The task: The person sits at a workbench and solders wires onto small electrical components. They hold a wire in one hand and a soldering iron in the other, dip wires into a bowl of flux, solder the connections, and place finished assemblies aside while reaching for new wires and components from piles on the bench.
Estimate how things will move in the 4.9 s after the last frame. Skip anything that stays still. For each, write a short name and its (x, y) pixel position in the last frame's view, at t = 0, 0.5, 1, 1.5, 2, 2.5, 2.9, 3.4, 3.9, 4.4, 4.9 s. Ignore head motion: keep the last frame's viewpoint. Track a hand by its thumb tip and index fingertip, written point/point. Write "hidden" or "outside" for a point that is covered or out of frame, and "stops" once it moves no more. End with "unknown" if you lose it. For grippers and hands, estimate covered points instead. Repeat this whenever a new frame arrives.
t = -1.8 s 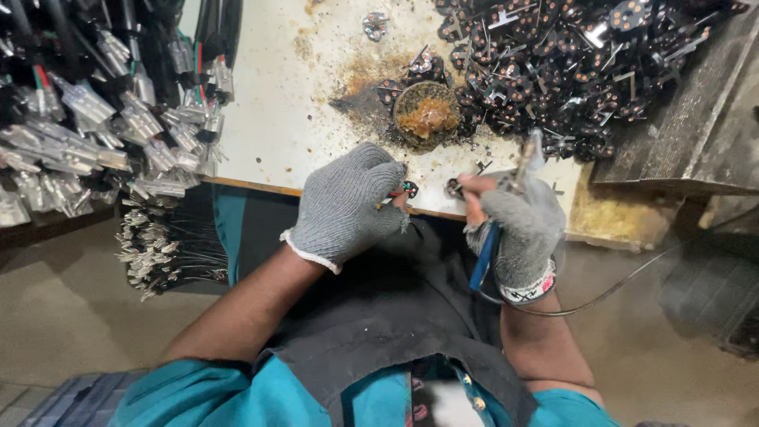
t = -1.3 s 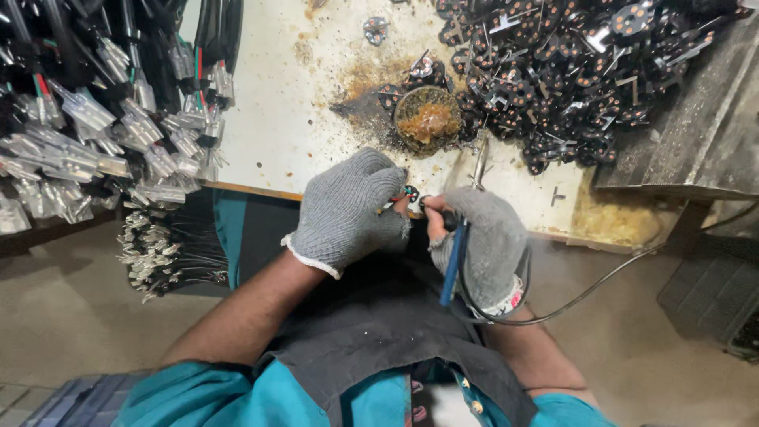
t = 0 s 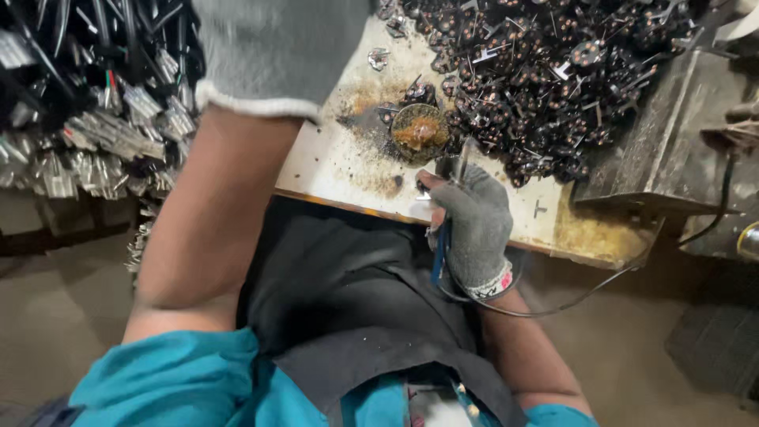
blue-handled soldering iron: (449, 213) (453, 209) (517, 257) (485, 264) (471, 246) (467, 247) (472, 246) (466, 250) (472, 247) (444, 214) (475, 238)
black cable with red and green wires: hidden (243, 19) (351, 276) (351, 250) (335, 239) (341, 249) (336, 244) (334, 241) (332, 232) (327, 163) (330, 215)
small round black contact disc: (423, 183) (415, 189) (416, 187) (416, 187) (416, 187) (416, 187) (416, 187) (416, 187) (416, 187) (415, 188) (406, 198)
right hand: (437, 201)/(429, 180) (416, 199)/(426, 184) (447, 246)/(448, 238) (430, 248)/(424, 241) (413, 242)/(416, 226) (417, 241)/(439, 231) (412, 241)/(414, 234) (410, 242)/(420, 237) (417, 225)/(427, 223) (424, 204)/(418, 186) (445, 249)/(446, 215)

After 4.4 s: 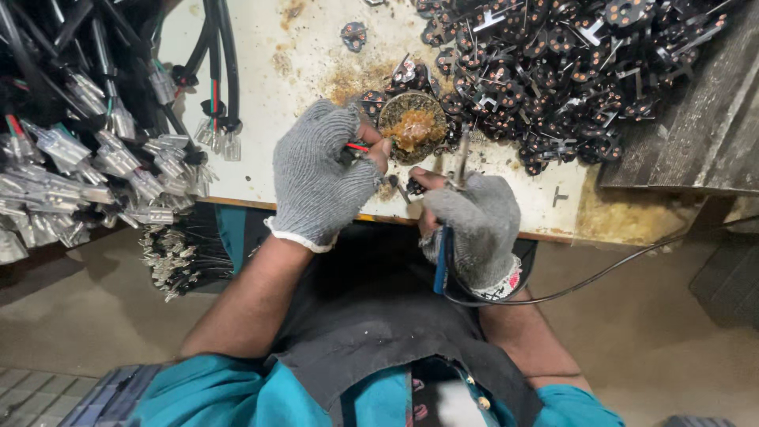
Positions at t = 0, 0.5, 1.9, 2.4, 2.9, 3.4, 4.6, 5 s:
blue-handled soldering iron: (451, 213) (487, 248) (452, 266) (451, 266) (456, 266) (470, 264) (476, 223) (488, 252)
black cable with red and green wires: (311, 172) (323, 224) (327, 222) (325, 220) (326, 219) (326, 217) (335, 225) (336, 252)
small round black contact disc: (416, 185) (406, 196) (409, 196) (410, 194) (409, 194) (409, 194) (418, 180) (418, 201)
left hand: (383, 148)/(368, 149) (393, 216)/(387, 211) (394, 213)/(388, 201) (398, 216)/(390, 200) (395, 218)/(388, 199) (399, 211)/(391, 198) (398, 220)/(396, 191) (401, 248)/(396, 239)
right hand: (428, 202)/(419, 184) (452, 270)/(452, 215) (427, 249)/(433, 252) (429, 258)/(427, 242) (433, 255)/(432, 238) (441, 252)/(452, 230) (408, 211)/(420, 206) (420, 239)/(429, 235)

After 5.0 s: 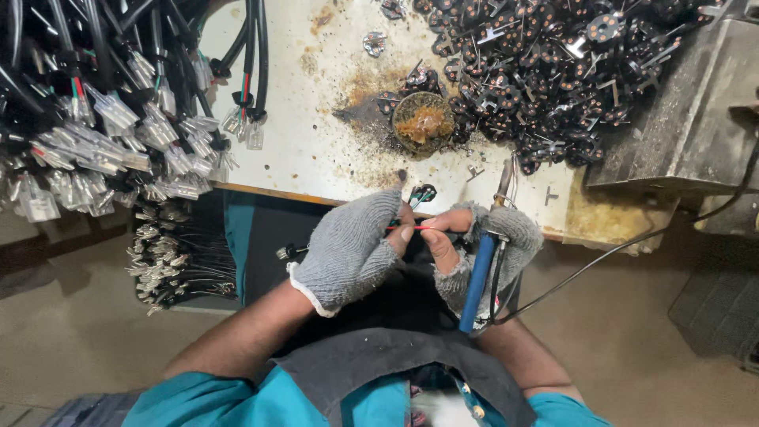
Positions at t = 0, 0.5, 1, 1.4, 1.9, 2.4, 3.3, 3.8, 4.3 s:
blue-handled soldering iron: (489, 243) (480, 250) (496, 213) (486, 211) (477, 219) (458, 225) (446, 216) (453, 258) (451, 262)
black cable with red and green wires: (346, 240) (345, 242) (311, 170) (312, 171) (321, 214) (337, 243) (332, 214) stops
small round black contact disc: (426, 192) (402, 180) (370, 91) (371, 91) (397, 158) (421, 221) (403, 192) stops
left hand: (409, 234)/(404, 228) (411, 235)/(398, 227) (386, 142)/(372, 140) (388, 142)/(375, 136) (389, 215)/(378, 209) (399, 264)/(391, 248) (398, 202)/(393, 189) (398, 200)/(393, 190) (396, 202)/(397, 185)
right hand: (424, 231)/(433, 228) (422, 230)/(431, 228) (451, 184)/(456, 181) (443, 187)/(449, 182) (427, 204)/(440, 184) (423, 217)/(424, 205) (405, 212)/(417, 192) (425, 248)/(432, 232) (426, 255)/(419, 235)

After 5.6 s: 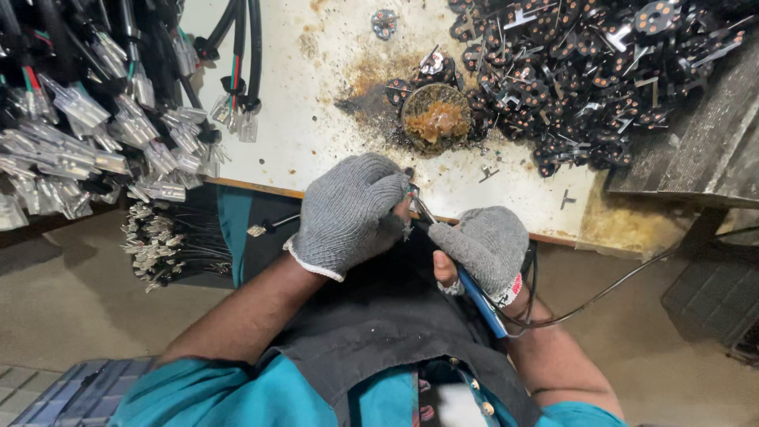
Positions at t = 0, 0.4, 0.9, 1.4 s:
blue-handled soldering iron: (458, 263) (510, 239) (576, 176) (569, 206)
right hand: (431, 251)/(430, 236) (481, 230)/(497, 214) (549, 130)/(578, 129) (524, 161)/(536, 175)

